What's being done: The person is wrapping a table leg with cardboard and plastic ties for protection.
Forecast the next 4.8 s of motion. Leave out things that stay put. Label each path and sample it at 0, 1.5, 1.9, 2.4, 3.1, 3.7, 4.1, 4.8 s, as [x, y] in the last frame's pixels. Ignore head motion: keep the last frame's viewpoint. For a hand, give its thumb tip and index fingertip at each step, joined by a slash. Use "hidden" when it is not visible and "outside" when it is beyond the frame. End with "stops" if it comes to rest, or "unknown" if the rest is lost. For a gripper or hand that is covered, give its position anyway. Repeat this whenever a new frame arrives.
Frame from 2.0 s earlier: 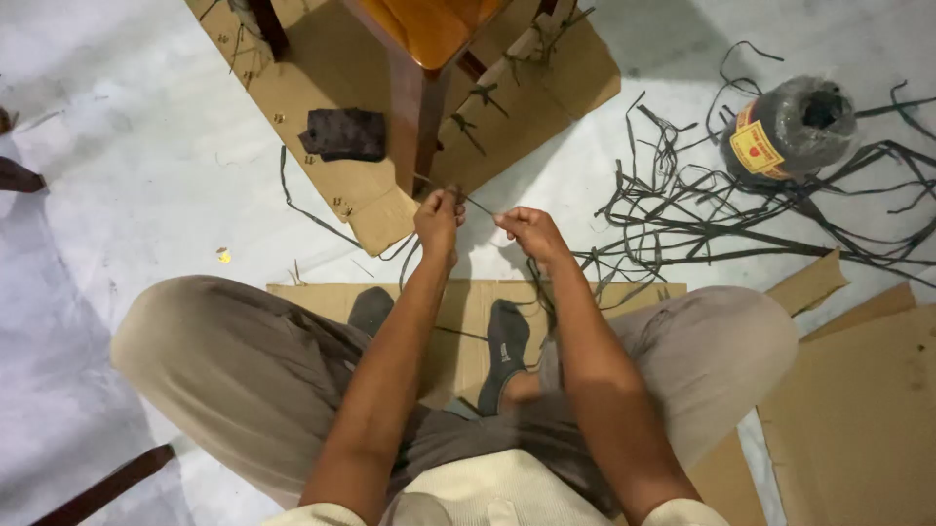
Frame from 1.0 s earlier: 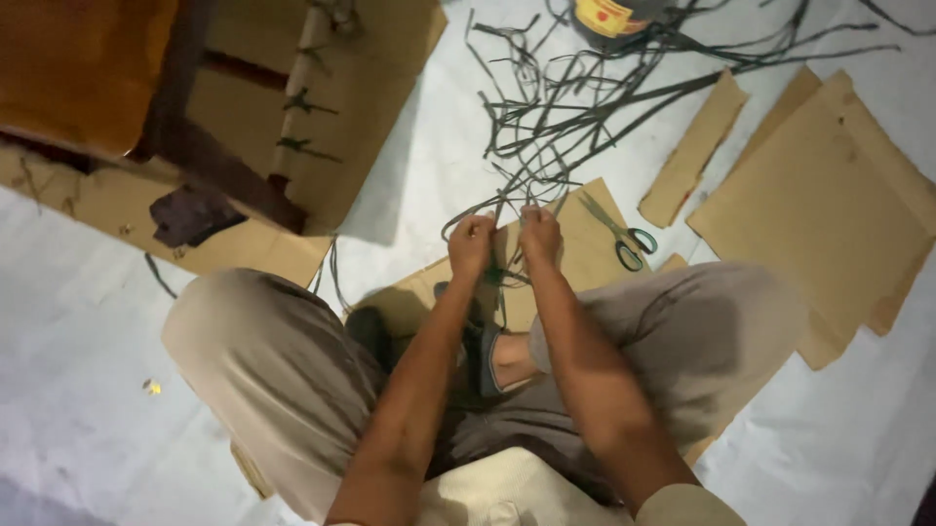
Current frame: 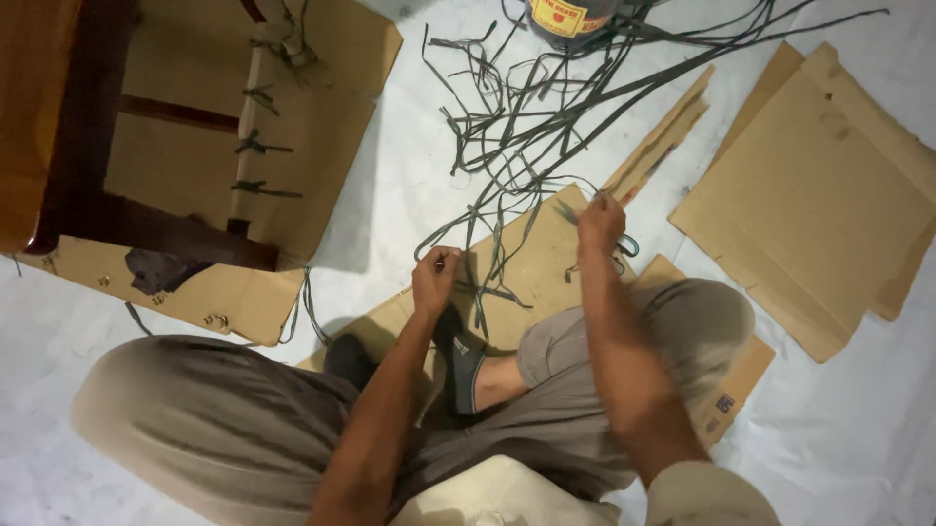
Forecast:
plain brown cardboard strip: [655, 142] [196, 248] [186, 245] [171, 244] [169, 257] [130, 272] [118, 277] [72, 274]
cardboard strip with red and blue print: [665, 150] [459, 209] stops
black plastic tie: [591, 197] [254, 220] [254, 206] [256, 193] [257, 186] [180, 243] [114, 245] [127, 258]
left hand: [455, 251]/[455, 251] [250, 263]/[253, 240] [224, 254]/[165, 237] [226, 232]/[148, 209] [232, 257]/[221, 234] [213, 254]/[188, 218] [145, 231]/[154, 230] [140, 249]/[149, 247]
right hand: [594, 201]/[595, 201] [235, 253]/[218, 205] [237, 230]/[244, 200] [237, 218]/[242, 191] [242, 192]/[223, 182] [151, 274]/[125, 234] [138, 270]/[114, 230] [141, 254]/[121, 216]

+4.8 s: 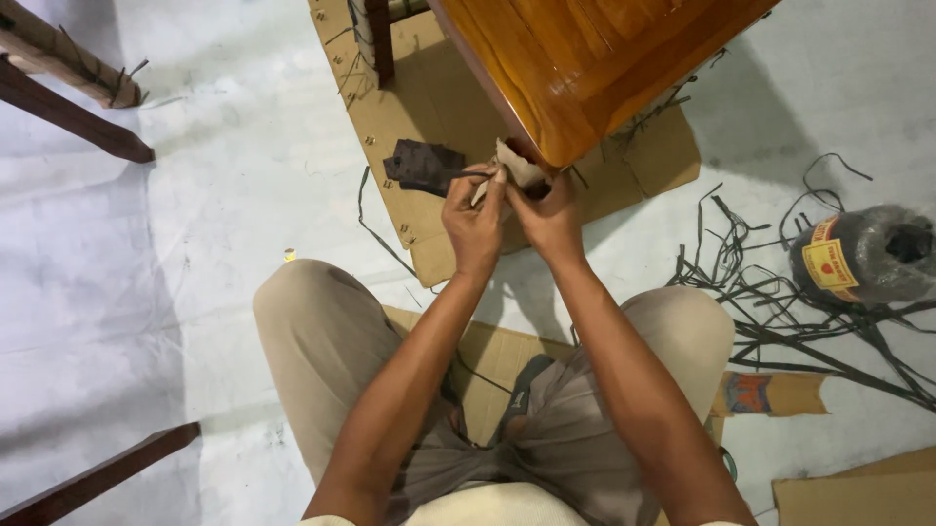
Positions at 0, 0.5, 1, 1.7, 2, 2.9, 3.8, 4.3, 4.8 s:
black plastic tie: [486, 172] [504, 167] [509, 179] [510, 178] [514, 178] [504, 176] [507, 172] [510, 170] [509, 179]
left hand: [498, 176]/[498, 178] [507, 179]/[503, 171] [507, 198]/[502, 194] [502, 199]/[497, 180] [507, 199]/[506, 195] [498, 185]/[495, 183] [492, 175]/[502, 179] [500, 180]/[511, 173] [497, 192]/[492, 184]
right hand: [503, 182]/[520, 151] [545, 173]/[550, 173] [519, 189]/[516, 186] [517, 189]/[516, 184] [520, 186]/[517, 185] [512, 190]/[510, 179] [511, 184]/[514, 184] [513, 189]/[511, 182] [514, 187]/[518, 185]

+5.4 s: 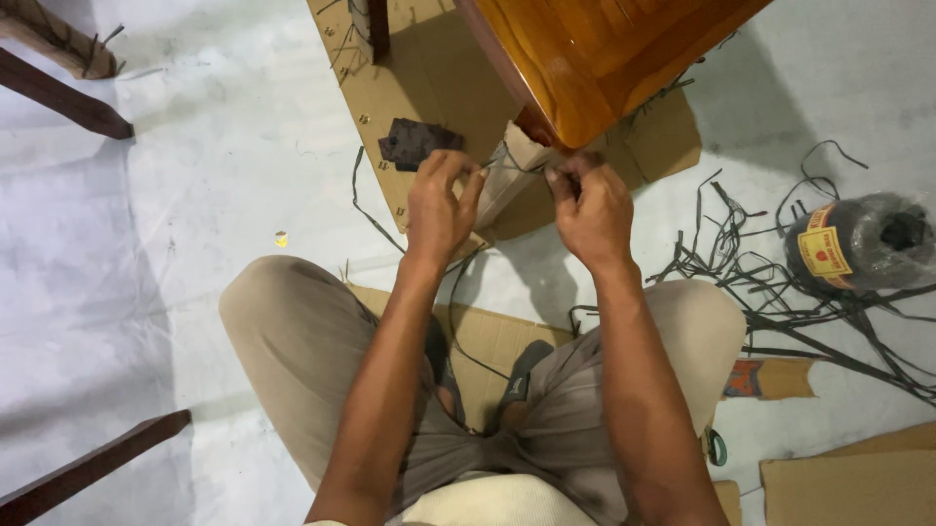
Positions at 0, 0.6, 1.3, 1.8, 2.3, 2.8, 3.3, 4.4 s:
left hand: [481, 171]/[473, 170] [494, 175]/[489, 181] [502, 183]/[502, 186] [515, 185]/[519, 178] [508, 194]/[518, 168] [504, 197]/[513, 171] [513, 184]/[511, 172] [507, 181]/[508, 178]
right hand: [552, 172]/[562, 174] [555, 180]/[558, 178] [533, 190]/[527, 179] [528, 186]/[528, 175] [533, 188]/[532, 179] [529, 190]/[531, 186] [525, 188]/[525, 178] [516, 194]/[511, 185]

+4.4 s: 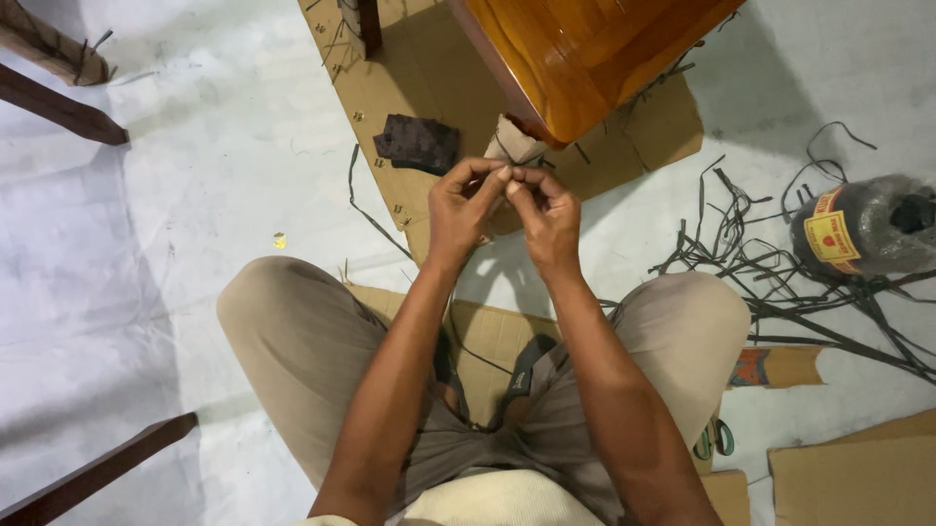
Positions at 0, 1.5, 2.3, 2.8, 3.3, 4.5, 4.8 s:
black plastic tie: hidden hidden hidden hidden [665, 282] [669, 266] [626, 277]
left hand: [503, 173]/[505, 169] [493, 153]/[496, 154] [490, 220]/[498, 228] [539, 303]/[533, 301] [541, 314]/[540, 303] [530, 335]/[532, 319] [529, 334]/[529, 318]
right hand: [513, 185]/[507, 176] [503, 195]/[507, 195] [532, 242]/[532, 234] [593, 293]/[606, 288] [636, 290]/[644, 291] [664, 268]/[670, 268] [628, 273]/[624, 273]

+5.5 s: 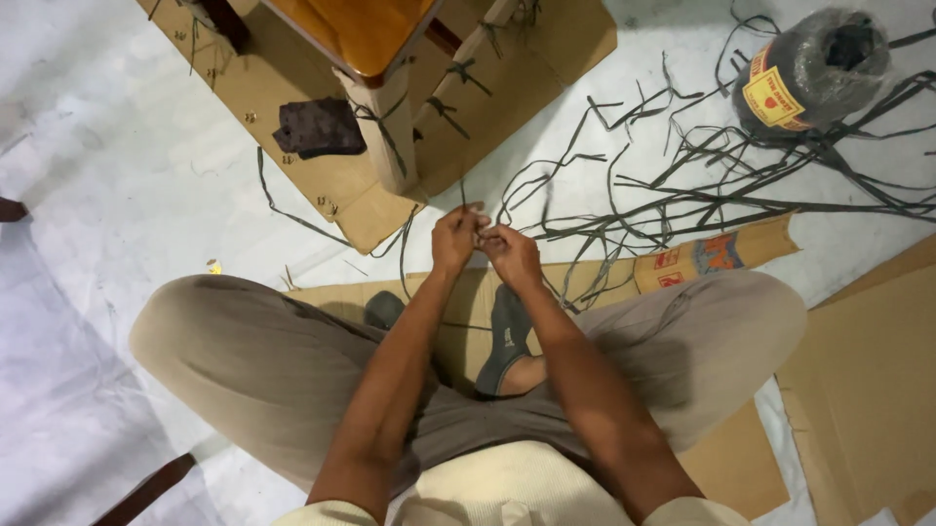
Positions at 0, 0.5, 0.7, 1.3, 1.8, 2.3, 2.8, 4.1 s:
black plastic tie: [477, 221] [473, 222] [471, 241] [455, 250] [437, 222] [339, 120] [364, 99] [410, 178]
left hand: [472, 211]/[481, 206] [405, 190]/[425, 186] [406, 190]/[428, 189] [388, 188]/[413, 178] [362, 194]/[377, 177] [326, 113]/[328, 100] [357, 98]/[363, 81] [402, 168]/[408, 171]
right hand: [487, 242]/[485, 234] [510, 223]/[513, 220] [532, 230]/[528, 222] [545, 201]/[559, 181] [467, 230]/[467, 236] [518, 102]/[515, 94] [430, 90]/[411, 71] [409, 193]/[417, 194]

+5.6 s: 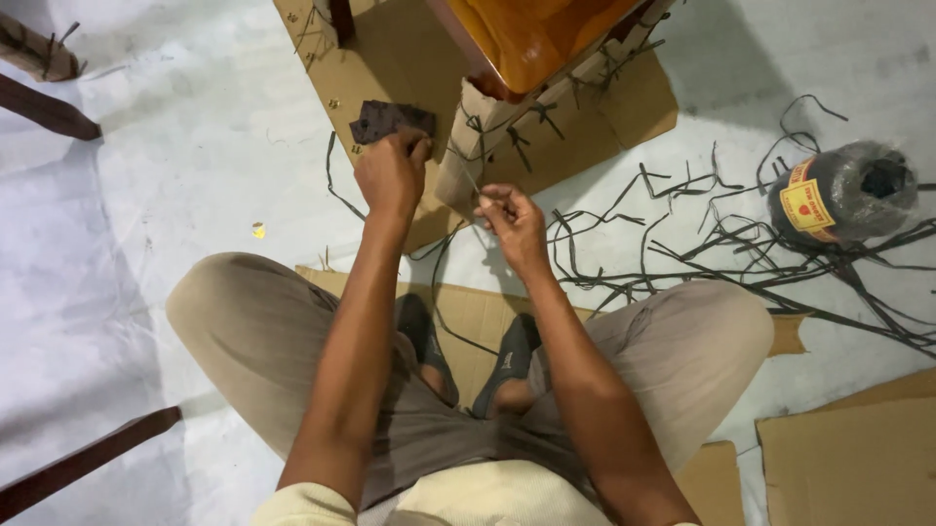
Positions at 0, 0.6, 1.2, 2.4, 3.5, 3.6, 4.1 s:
left hand: [428, 142]/[423, 136] [438, 104]/[453, 120] [434, 115]/[448, 119] [444, 172]/[455, 183] [450, 170]/[458, 176] [454, 175]/[460, 181] [470, 187]/[475, 191]
right hand: [485, 202]/[483, 192] [524, 199]/[502, 183] [502, 153]/[504, 138] [512, 151]/[501, 155] [536, 132]/[539, 132] [533, 144]/[533, 150] [488, 196]/[490, 195]

